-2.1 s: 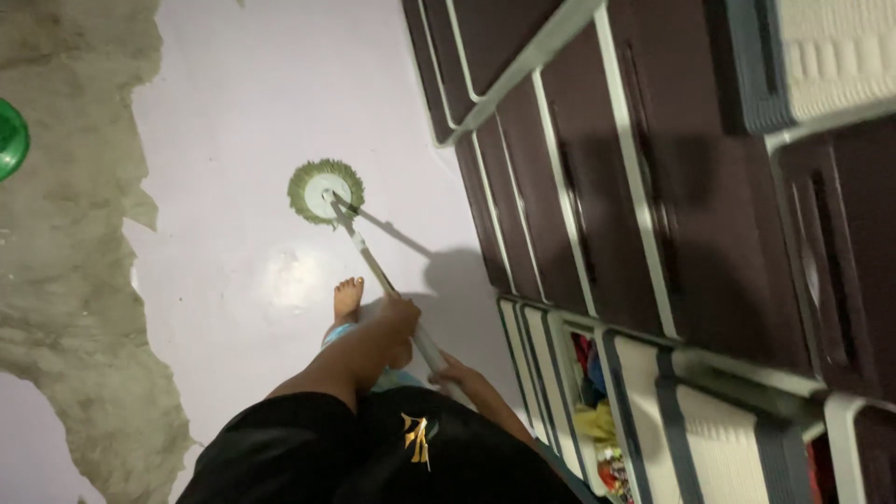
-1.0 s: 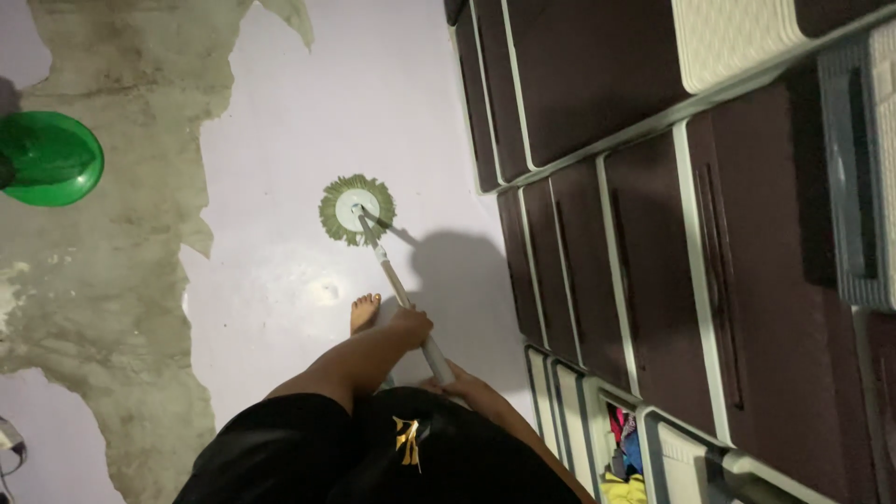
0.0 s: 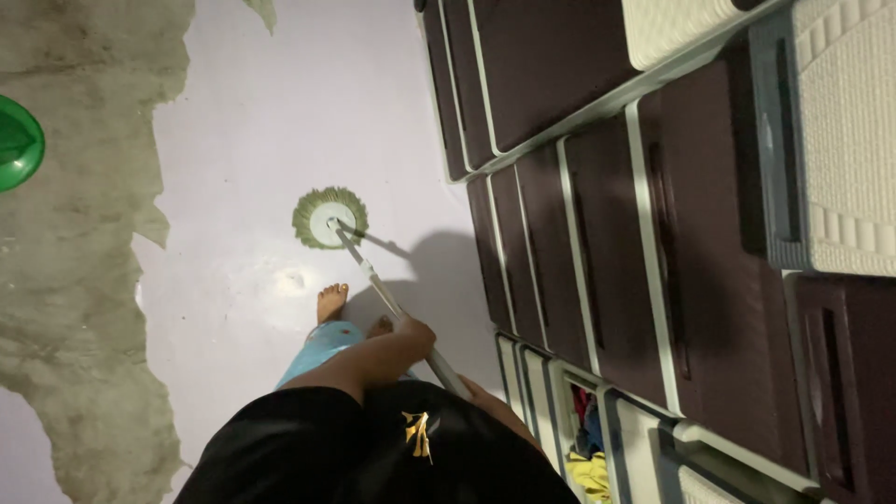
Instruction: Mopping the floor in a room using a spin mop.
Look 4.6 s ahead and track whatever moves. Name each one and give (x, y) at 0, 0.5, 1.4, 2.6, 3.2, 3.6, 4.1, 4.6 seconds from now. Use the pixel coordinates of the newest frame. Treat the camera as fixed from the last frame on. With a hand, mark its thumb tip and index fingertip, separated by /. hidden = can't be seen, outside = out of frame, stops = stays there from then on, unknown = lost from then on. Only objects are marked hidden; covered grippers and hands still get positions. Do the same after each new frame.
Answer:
spin mop with round green head: (367, 269) (351, 247) (260, 129) (376, 225) (353, 151) (321, 79) (325, 82) (389, 176)
left hand: (417, 352)/(418, 342) (400, 328)/(404, 322) (315, 229)/(318, 223) (405, 315)/(413, 307) (389, 246)/(392, 244) (353, 181)/(357, 174) (362, 186)/(365, 174) (419, 280)/(425, 272)
right hand: (448, 383)/(440, 363) (431, 366)/(423, 343) (318, 253)/(330, 235) (433, 351)/(432, 332) (403, 274)/(407, 258) (358, 191)/(368, 179) (376, 203)/(379, 192) (446, 289)/(443, 275)

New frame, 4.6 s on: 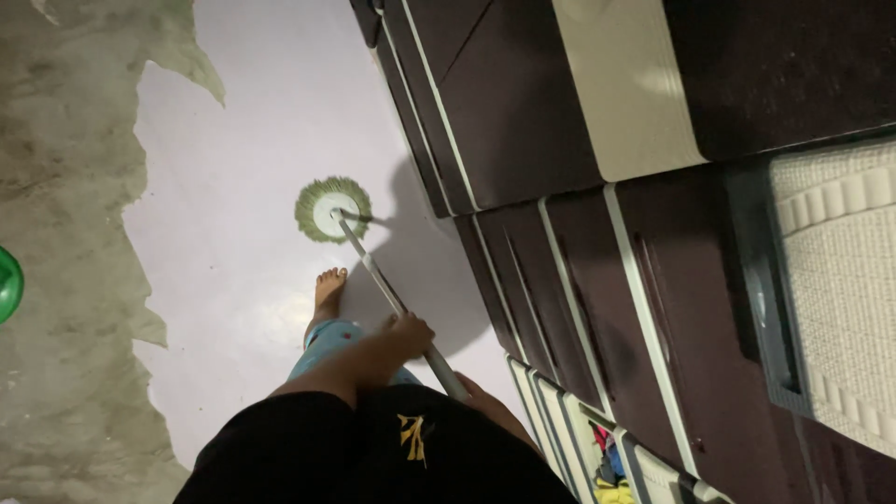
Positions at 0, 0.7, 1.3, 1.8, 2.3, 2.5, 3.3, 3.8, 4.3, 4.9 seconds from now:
spin mop with round green head: (368, 262) (313, 203) (261, 163) (317, 243) (313, 270) (291, 254) (204, 213) (307, 247) (282, 239) (127, 192)
left hand: (418, 356)/(422, 343) (377, 281)/(377, 268) (336, 250)/(333, 227) (394, 321)/(392, 312) (394, 333)/(391, 325) (376, 310)/(374, 305) (299, 273)/(293, 263) (397, 307)/(399, 296) (375, 289)/(377, 282) (226, 222)/(218, 222)
right hand: (444, 385)/(440, 358) (395, 324)/(384, 292) (347, 279)/(341, 250) (418, 365)/(404, 329) (435, 366)/(418, 337) (412, 343)/(399, 315) (316, 309)/(319, 281) (439, 338)/(427, 316) (411, 311)/(401, 290) (267, 265)/(265, 240)

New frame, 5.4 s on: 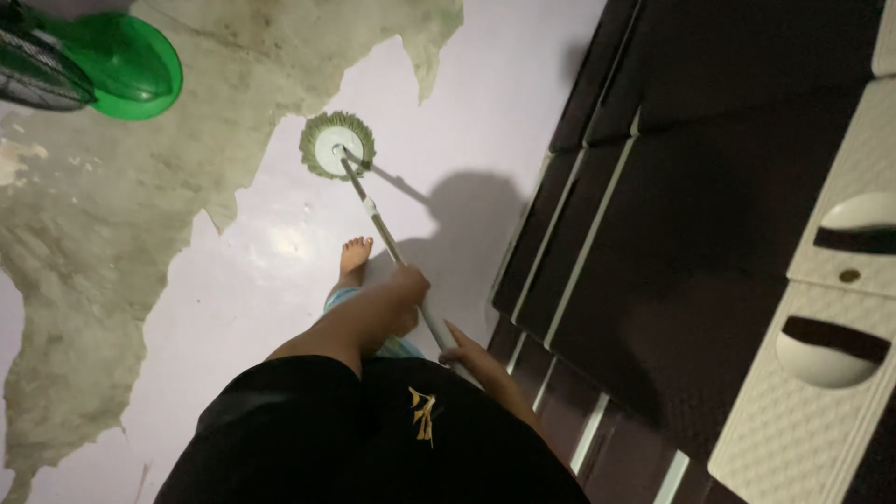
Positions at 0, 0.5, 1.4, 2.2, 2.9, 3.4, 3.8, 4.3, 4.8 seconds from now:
spin mop with round green head: (370, 206) (382, 278) (307, 197) (394, 281) (419, 259) (423, 186) (433, 225) (459, 343) (474, 285)
left hand: (416, 302)/(417, 293) (433, 358)/(436, 353) (358, 278)/(362, 261) (394, 372)/(397, 363) (403, 341)/(408, 333) (407, 277)/(413, 269) (419, 314)/(426, 306) (424, 437)/(428, 429) (437, 359)/(448, 350)
right hand: (446, 356)/(446, 323) (481, 404)/(473, 370) (384, 326)/(382, 294) (400, 450)/(409, 413) (411, 411)/(422, 376) (417, 319)/(428, 290) (427, 365)/(431, 337) (437, 466)/(442, 433) (453, 416)/(458, 383)

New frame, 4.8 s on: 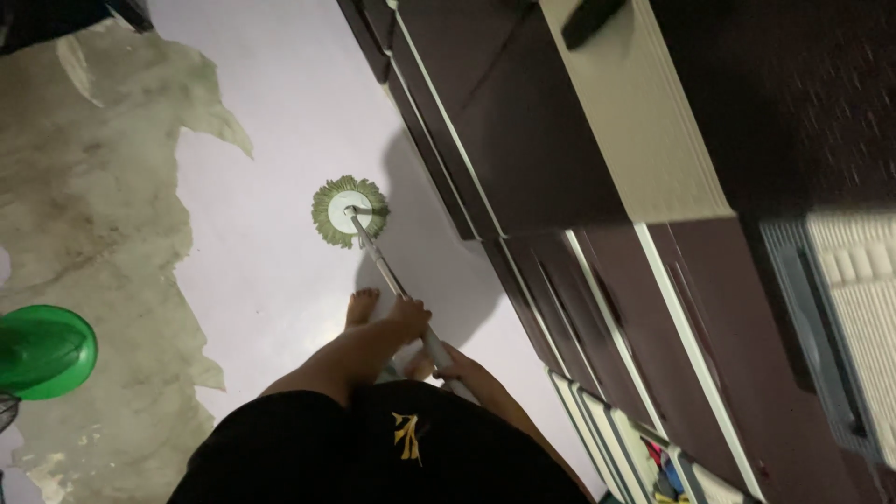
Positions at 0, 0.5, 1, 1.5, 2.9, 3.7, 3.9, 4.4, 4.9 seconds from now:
spin mop with round green head: (378, 259) (348, 208) (427, 292) (401, 244) (350, 340) (278, 338) (304, 355) (380, 430) (311, 414)
left hand: (417, 335)/(422, 319) (399, 294)/(400, 281) (468, 402)/(472, 388) (440, 340)/(444, 325) (426, 409)/(427, 399) (361, 392)/(359, 385) (388, 402)/(387, 397) (458, 490)/(462, 477) (398, 481)/(400, 463)
right hand: (437, 373)/(431, 342) (410, 322)/(405, 299) (489, 410)/(481, 383) (456, 362)/(449, 346) (450, 451)/(436, 418) (367, 448)/(360, 409) (403, 457)/(396, 423) outside/(476, 499) outside/(400, 484)

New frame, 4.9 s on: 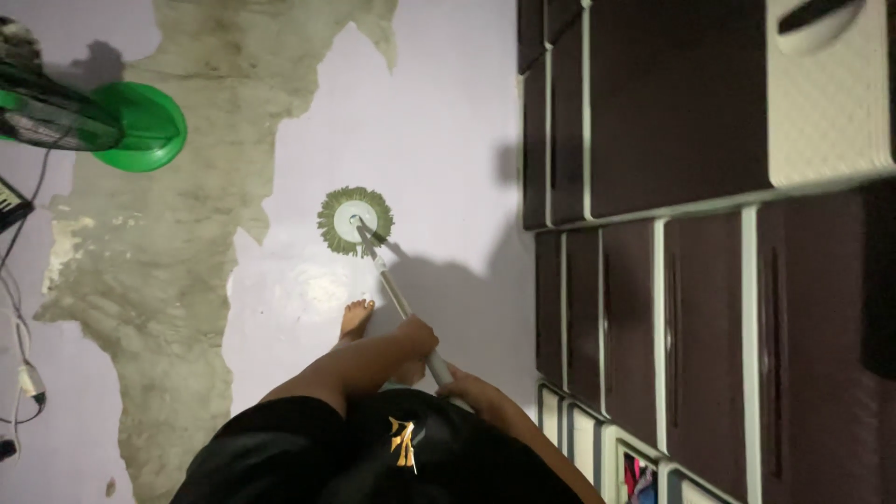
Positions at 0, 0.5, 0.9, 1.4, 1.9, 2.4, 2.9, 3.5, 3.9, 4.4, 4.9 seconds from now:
spin mop with round green head: (379, 263) (349, 229) (360, 265) (396, 364) (365, 311) (327, 270) (343, 320) (381, 414) (344, 385) (294, 350) (303, 372)
left hand: (416, 366)/(423, 354) (391, 312)/(392, 310) (407, 346)/(410, 342) (442, 463)/(447, 453) (414, 400)/(415, 394) (378, 356)/(382, 353) (403, 397)/(405, 392) (432, 491)/(437, 479) (406, 457)/(408, 450) (354, 429)/(358, 422) (350, 451)/(354, 441)
right hand: (440, 393)/(429, 359) (400, 348)/(400, 322) (418, 398)/(412, 372) (473, 493)/(462, 460) (438, 449)/(430, 415) (395, 397)/(389, 369) (414, 457)/(405, 426) outside outside/(410, 496) (355, 496)/(354, 460) outside/(361, 478)

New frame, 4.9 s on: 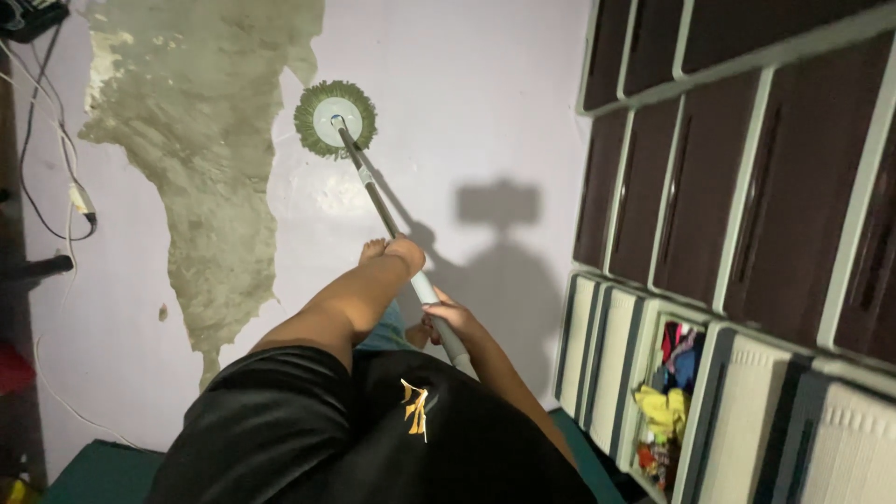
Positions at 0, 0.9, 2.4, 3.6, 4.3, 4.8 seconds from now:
spin mop with round green head: (365, 176) (432, 284) (502, 301) (514, 175) (527, 234) (545, 291)
left hand: (402, 270)/(405, 265) (457, 381)/(458, 379) (498, 393)/(498, 389) (498, 266)/(499, 257) (516, 327)/(516, 322) (534, 379)/(535, 376)
right hand: (425, 307)/(420, 282) (478, 433)/(479, 403) (522, 448)/(515, 422) (522, 299)/(518, 277) (538, 372)/(529, 349) (550, 420)/(536, 403)

